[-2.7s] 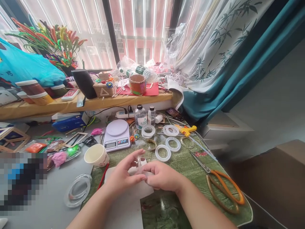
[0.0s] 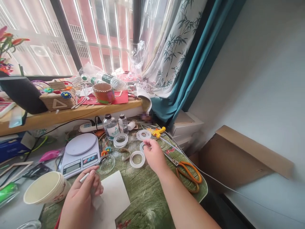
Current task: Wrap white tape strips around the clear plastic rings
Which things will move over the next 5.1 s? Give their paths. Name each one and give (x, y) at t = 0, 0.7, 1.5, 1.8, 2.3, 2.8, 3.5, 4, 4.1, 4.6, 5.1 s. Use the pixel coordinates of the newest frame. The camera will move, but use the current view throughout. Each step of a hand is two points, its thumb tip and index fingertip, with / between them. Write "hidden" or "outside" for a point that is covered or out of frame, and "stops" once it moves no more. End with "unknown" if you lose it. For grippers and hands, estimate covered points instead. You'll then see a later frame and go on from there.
white tape strip: (86, 177) (98, 180) (99, 181) (93, 180) (102, 188) (102, 190) (102, 192) hidden hidden hidden hidden
translucent white ring mold: (145, 147) (144, 149) (142, 147) (142, 148) (118, 182) (112, 197) (116, 176) (115, 184) (113, 184) (115, 180) (160, 156)
left hand: (97, 170)/(97, 167) (107, 174)/(107, 170) (105, 177)/(108, 172) (98, 176)/(103, 172) (111, 182)/(114, 181) (107, 179)/(110, 188) (111, 185)/(112, 184) (117, 195)/(110, 209) (116, 194)/(108, 209) (111, 185)/(106, 200) (92, 177)/(96, 185)
right hand: (145, 149)/(141, 144) (147, 154)/(142, 155) (137, 151)/(143, 151) (138, 149)/(145, 152) (108, 203)/(115, 186) (117, 185)/(119, 200) (120, 174)/(125, 187) (117, 186)/(122, 200) (116, 187)/(121, 200) (116, 179)/(119, 193) (161, 158)/(158, 166)

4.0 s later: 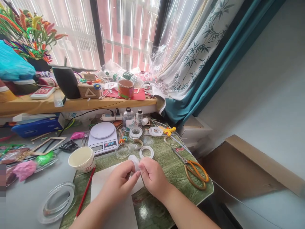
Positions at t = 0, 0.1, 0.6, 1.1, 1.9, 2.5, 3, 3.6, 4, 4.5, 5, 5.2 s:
white tape strip: hidden hidden hidden hidden (123, 174) (147, 164) (149, 157) (147, 155) (150, 157) (149, 156) (147, 156) (153, 150)
translucent white ring mold: (134, 163) (133, 163) (133, 161) (173, 150) (162, 147) stops
clear plastic ring: hidden hidden hidden (122, 152) (129, 158) (134, 163) (138, 160) (136, 162) (134, 162) (133, 167) (135, 169) (131, 163)
left hand: (139, 171)/(132, 181) (137, 170)/(131, 181) (133, 164)/(128, 174) (117, 155)/(119, 161) unknown
right hand: (140, 164)/(143, 176) (138, 164)/(141, 176) (138, 159)/(140, 170) (175, 150)/(171, 157) (122, 173)/(126, 165) (145, 156)/(144, 157) (144, 162)/(143, 162) (142, 162)/(142, 156) (144, 163)/(142, 160) (142, 161)/(143, 163) (141, 162)/(140, 165) (150, 154)/(150, 154)

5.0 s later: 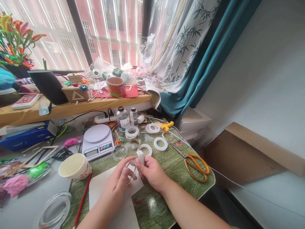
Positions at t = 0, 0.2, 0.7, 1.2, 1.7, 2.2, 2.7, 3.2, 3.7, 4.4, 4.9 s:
white tape strip: (141, 158) (147, 151) (148, 148) stops
clear plastic ring: (131, 172) (125, 167) (117, 160) (119, 159) (113, 163) (112, 161) (116, 163) (118, 163) (127, 164) (136, 168) (136, 175)
orange-handled scissors: (191, 161) (191, 161) (191, 161) (189, 162) (160, 178) (142, 167) (138, 169) (141, 168) (153, 168) (148, 158) (138, 163)
left hand: (130, 166)/(135, 159) (121, 157)/(130, 153) (110, 154)/(118, 154) (124, 159)/(122, 160) (105, 157)/(109, 172) (103, 157)/(107, 171) (110, 159)/(114, 173) (112, 158)/(116, 171) (118, 162)/(123, 173) (131, 164)/(140, 173) (132, 182)/(139, 164)
right hand: (136, 164)/(137, 166) (145, 155)/(146, 154) (176, 155)/(173, 146) (197, 171)/(191, 161) (157, 189)/(160, 181) (135, 183)/(141, 168) (134, 185)/(142, 169) (139, 173)/(146, 170) (144, 169)/(148, 171) (136, 161)/(143, 159) (136, 172)/(139, 165)

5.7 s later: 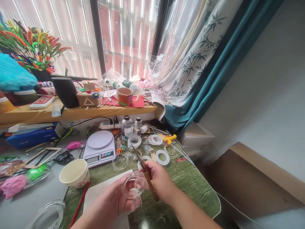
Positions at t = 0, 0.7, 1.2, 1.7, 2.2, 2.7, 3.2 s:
clear plastic ring: (135, 184) (139, 175) (124, 162) (131, 167) (137, 189) (140, 170) (130, 172)
orange-handled scissors: (146, 174) (153, 176) (144, 206) (148, 200) (156, 181) (156, 175) (154, 178)
left hand: (129, 176)/(140, 178) (132, 173)/(133, 173) (126, 172)/(125, 171) (132, 174)/(132, 174) (133, 174)/(137, 179) (137, 177)/(135, 174) (126, 170)/(128, 172)
right hand: (135, 186)/(141, 176) (141, 181)/(148, 176) (148, 212)/(134, 226) (156, 189)/(141, 218) (142, 188)/(145, 184) (143, 174)/(146, 175) (142, 179)/(143, 179)

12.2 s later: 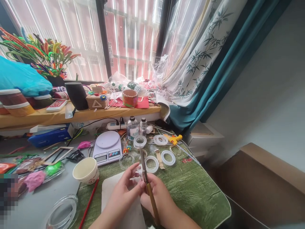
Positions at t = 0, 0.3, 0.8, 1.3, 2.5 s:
clear plastic ring: (138, 177) (136, 180) (138, 177) (143, 185) (146, 187)
orange-handled scissors: (148, 185) (146, 190) (147, 192) (156, 182) (158, 177)
left hand: (143, 181)/(140, 165) (144, 185)/(138, 165) (145, 186)/(141, 167) (146, 196)/(146, 169) (145, 201)/(148, 173)
right hand: (133, 191)/(133, 185) (135, 196)/(135, 189) (135, 196)/(136, 189) (143, 192)/(146, 188) (147, 189)/(148, 188)

